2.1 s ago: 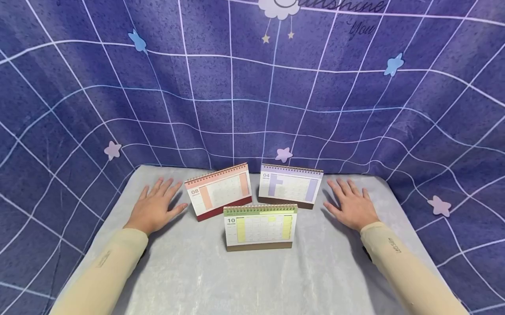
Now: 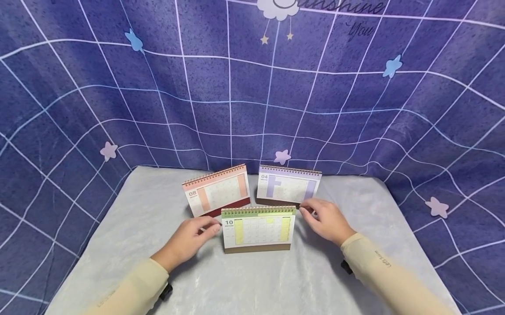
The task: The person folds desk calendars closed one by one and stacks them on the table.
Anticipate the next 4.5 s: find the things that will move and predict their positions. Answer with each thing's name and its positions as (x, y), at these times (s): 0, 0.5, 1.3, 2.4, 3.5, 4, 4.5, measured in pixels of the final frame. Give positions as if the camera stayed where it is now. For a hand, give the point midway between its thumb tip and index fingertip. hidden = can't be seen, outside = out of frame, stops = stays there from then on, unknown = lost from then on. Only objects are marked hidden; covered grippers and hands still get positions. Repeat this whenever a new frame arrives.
left hand: (215, 225) (228, 231) (228, 232) stops
right hand: (296, 208) (288, 211) (289, 214) (291, 220) (285, 216) stops

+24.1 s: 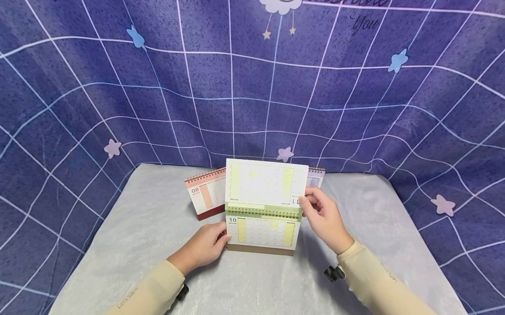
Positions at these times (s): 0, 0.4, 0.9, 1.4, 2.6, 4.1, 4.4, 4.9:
right hand: (294, 198) (295, 198) (295, 199) (295, 199) (295, 201) (297, 205) (297, 208) (298, 212)

